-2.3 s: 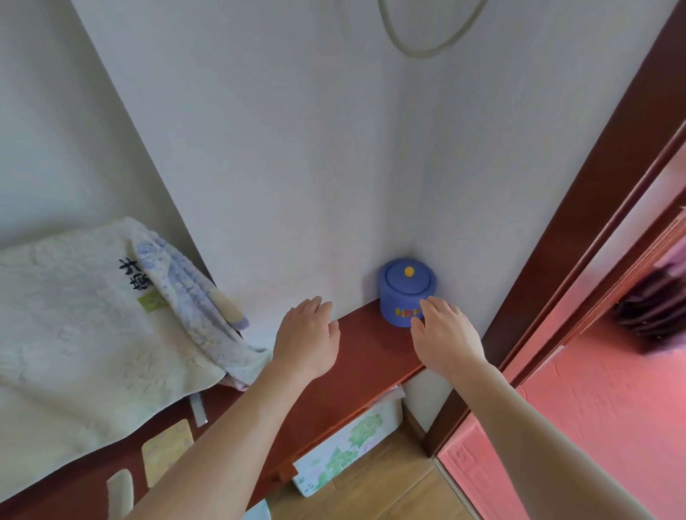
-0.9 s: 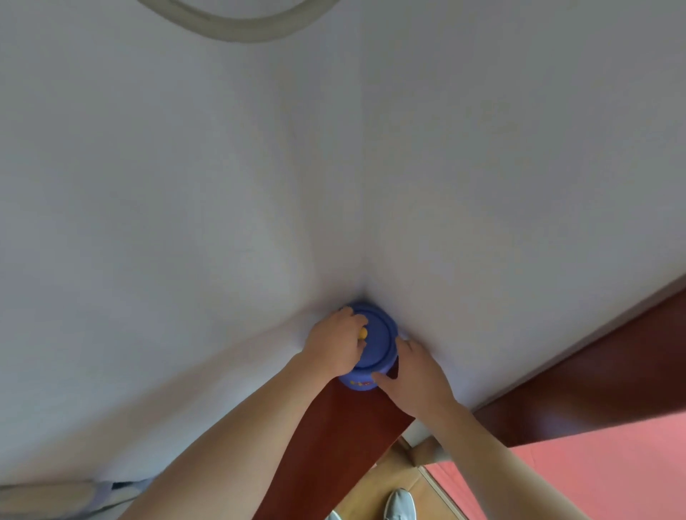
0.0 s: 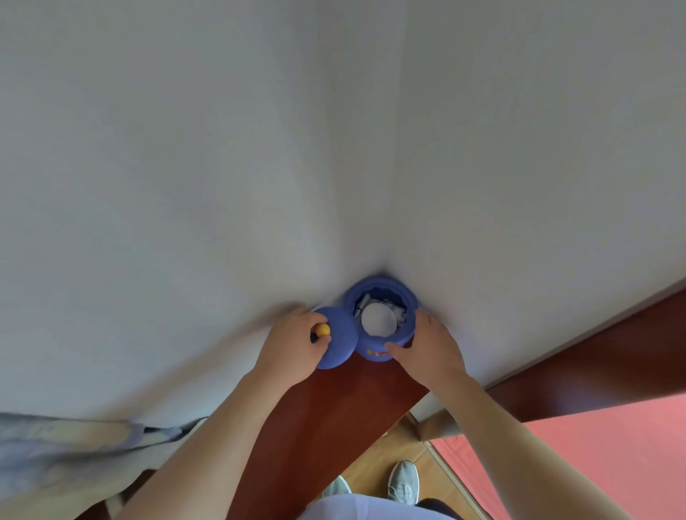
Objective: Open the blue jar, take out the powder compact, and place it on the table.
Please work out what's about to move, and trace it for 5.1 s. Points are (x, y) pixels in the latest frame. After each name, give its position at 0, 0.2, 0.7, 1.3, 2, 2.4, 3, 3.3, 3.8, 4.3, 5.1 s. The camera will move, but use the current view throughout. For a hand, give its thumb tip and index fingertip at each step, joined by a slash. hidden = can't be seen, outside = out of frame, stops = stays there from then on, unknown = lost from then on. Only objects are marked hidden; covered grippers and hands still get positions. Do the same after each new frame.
blue jar lid with yellow knob: (331, 337) (319, 354) (329, 363) stops
round white powder compact: (378, 318) (378, 318) (378, 318) (378, 318) (378, 318) (378, 318) (388, 324) (390, 323) (394, 317) (373, 308) (294, 403)
left hand: (322, 333)/(325, 328) (308, 351)/(308, 355) (320, 362)/(320, 367) (328, 359)/(331, 356) (363, 314)/(365, 296) (383, 312)/(383, 295) (380, 315)/(380, 314) (374, 319)/(376, 326) (375, 319)/(386, 315) (353, 300)/(363, 288) (283, 386)/(296, 380)

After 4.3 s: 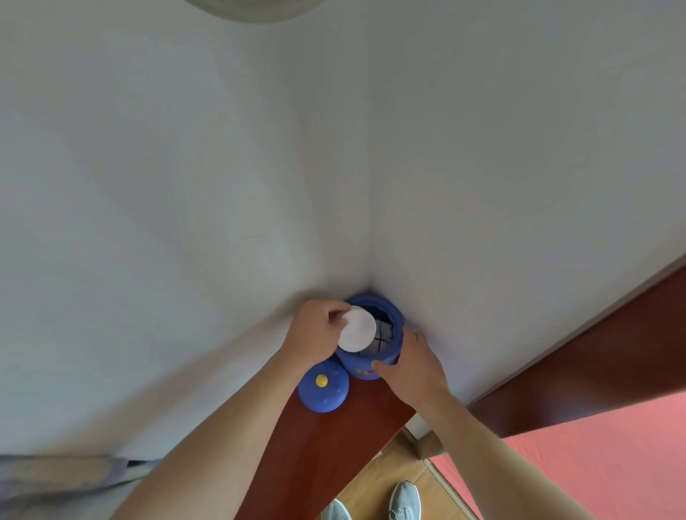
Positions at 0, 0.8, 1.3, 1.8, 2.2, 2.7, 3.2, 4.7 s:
blue jar lid with yellow knob: (324, 385) (324, 385) (324, 385) (324, 385) (324, 385) (324, 386) (320, 380) (371, 327)
round white powder compact: (355, 328) (291, 414) (287, 421) (287, 421) (286, 420) (292, 426) stops
left hand: (339, 319)/(349, 306) (272, 410)/(285, 403) (268, 414)/(280, 409) (271, 409)/(278, 399) (271, 407)/(276, 390) (320, 387)/(321, 373) (313, 371)/(312, 379) (365, 323)/(364, 327)

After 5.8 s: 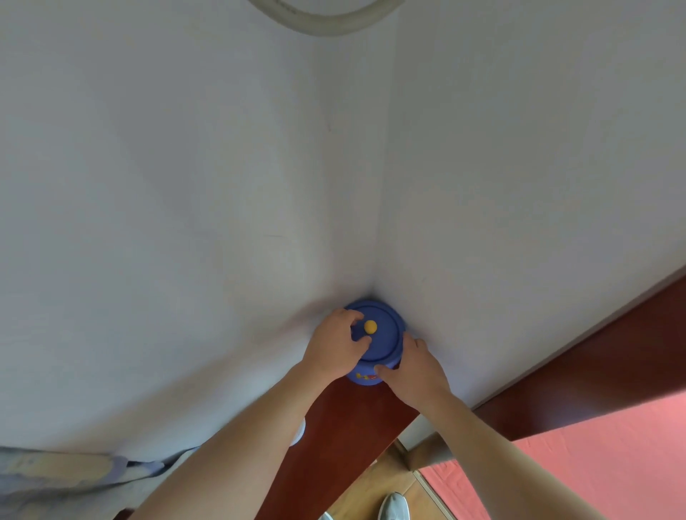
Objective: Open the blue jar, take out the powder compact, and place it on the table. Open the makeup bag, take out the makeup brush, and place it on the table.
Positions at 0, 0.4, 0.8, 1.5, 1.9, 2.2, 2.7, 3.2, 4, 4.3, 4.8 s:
left hand: (367, 335)/(362, 313) (348, 341)/(340, 315) (346, 354)/(335, 322) (349, 414)/(332, 388) (332, 495)/(313, 452) outside outside unknown
right hand: (375, 365)/(395, 341) (372, 356)/(394, 332) (372, 357)/(393, 324) (431, 395)/(431, 355) (436, 470)/(434, 414) outside outside unknown

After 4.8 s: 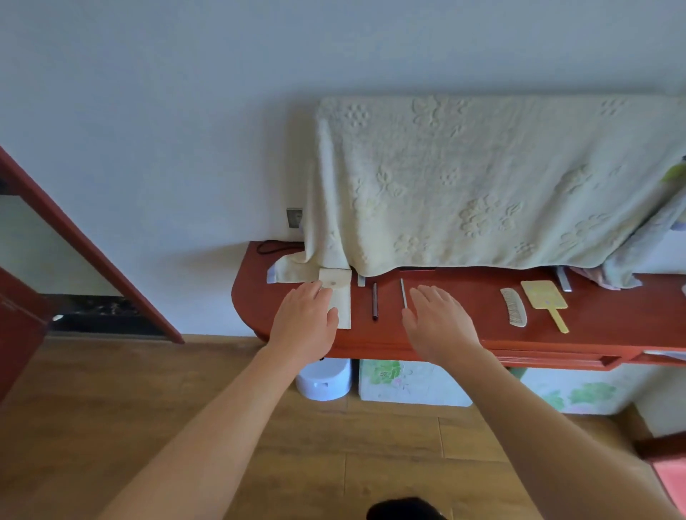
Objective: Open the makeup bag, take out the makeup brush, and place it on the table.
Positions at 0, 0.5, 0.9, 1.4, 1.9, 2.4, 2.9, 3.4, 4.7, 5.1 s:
cream makeup bag with snap flap: (337, 298) (337, 298) (337, 298) (333, 300) (331, 297) (337, 266) (369, 249) (377, 248) (380, 246) (378, 254)
left hand: (330, 307)/(325, 305) (323, 285)/(321, 282) (320, 287)/(311, 278) (332, 298)/(323, 295) (331, 297)/(323, 290) (334, 273)/(335, 261) (361, 270)/(363, 251) (369, 267)/(370, 249) (372, 262)/(375, 246) (371, 268)/(374, 253)
right hand: (410, 308)/(414, 311) (378, 275)/(379, 273) (349, 284)/(346, 272) (344, 297)/(338, 286) (343, 287)/(337, 284) (348, 239)/(345, 240) (393, 182)/(388, 183) (398, 179)/(398, 171) (393, 199)/(395, 204) (404, 186)/(403, 191)

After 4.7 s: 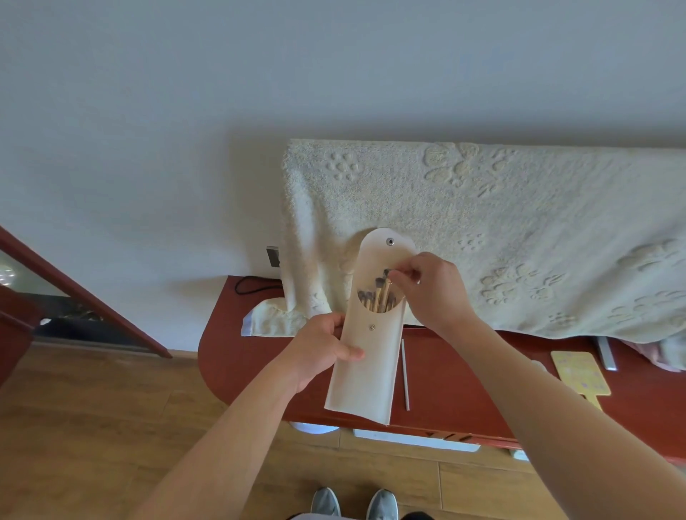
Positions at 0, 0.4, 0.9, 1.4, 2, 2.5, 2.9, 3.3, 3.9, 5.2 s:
cream makeup bag with snap flap: (371, 339) (368, 346) (352, 356) (363, 351) (372, 350) (370, 348) (372, 349) (380, 357) (376, 361) (389, 352)
wrapped makeup brush with flat tip: (385, 292) (395, 285) (407, 289) (426, 343) (426, 377) (420, 380) stops
wrapped makeup brush with round tip: (378, 295) (378, 295) (378, 295) (378, 295) (378, 295) (378, 295) (378, 295) (378, 295) (388, 315) (452, 372)
left hand: (360, 360)/(365, 332) (357, 366)/(365, 338) (343, 374)/(350, 347) (352, 370)/(358, 343) (363, 369)/(366, 344) (362, 367)/(364, 343) (366, 365)/(367, 340) (371, 376)/(376, 349) (366, 383)/(373, 353) (380, 372)/(382, 344)
right hand: (393, 271)/(396, 276) (410, 251)/(407, 256) (441, 247)/(434, 250) (444, 300)/(438, 304) (434, 337)/(430, 340) (425, 342)/(426, 343) (431, 321)/(432, 314) (408, 312)/(411, 300) (387, 306)/(390, 292) (452, 335)/(451, 331)

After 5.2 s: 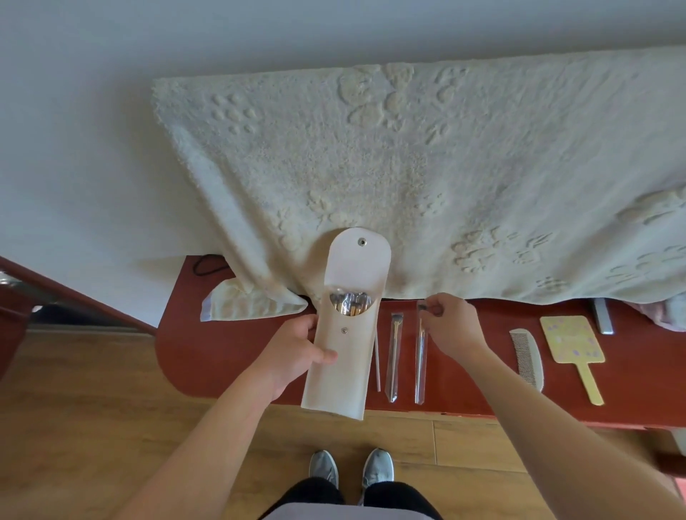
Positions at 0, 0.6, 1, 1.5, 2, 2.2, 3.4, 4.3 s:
cream makeup bag with snap flap: (344, 338) (348, 336) (350, 335) (344, 341) (325, 349) (310, 339) (293, 347) (287, 356)
wrapped makeup brush with round tip: (420, 353) (417, 365) stops
left hand: (334, 361)/(339, 328) (341, 357)/(345, 330) (343, 355)/(347, 329) (337, 362)/(340, 334) (319, 374)/(322, 332) (303, 369)/(306, 317) (293, 315)/(299, 305) (288, 330)/(282, 340)
right hand: (423, 310)/(422, 306) (423, 325)/(421, 321) (424, 325)/(423, 320) (426, 326)/(429, 316) (427, 321)/(435, 311) (427, 331)/(435, 323) (424, 348)/(429, 338) (424, 359)/(425, 332)

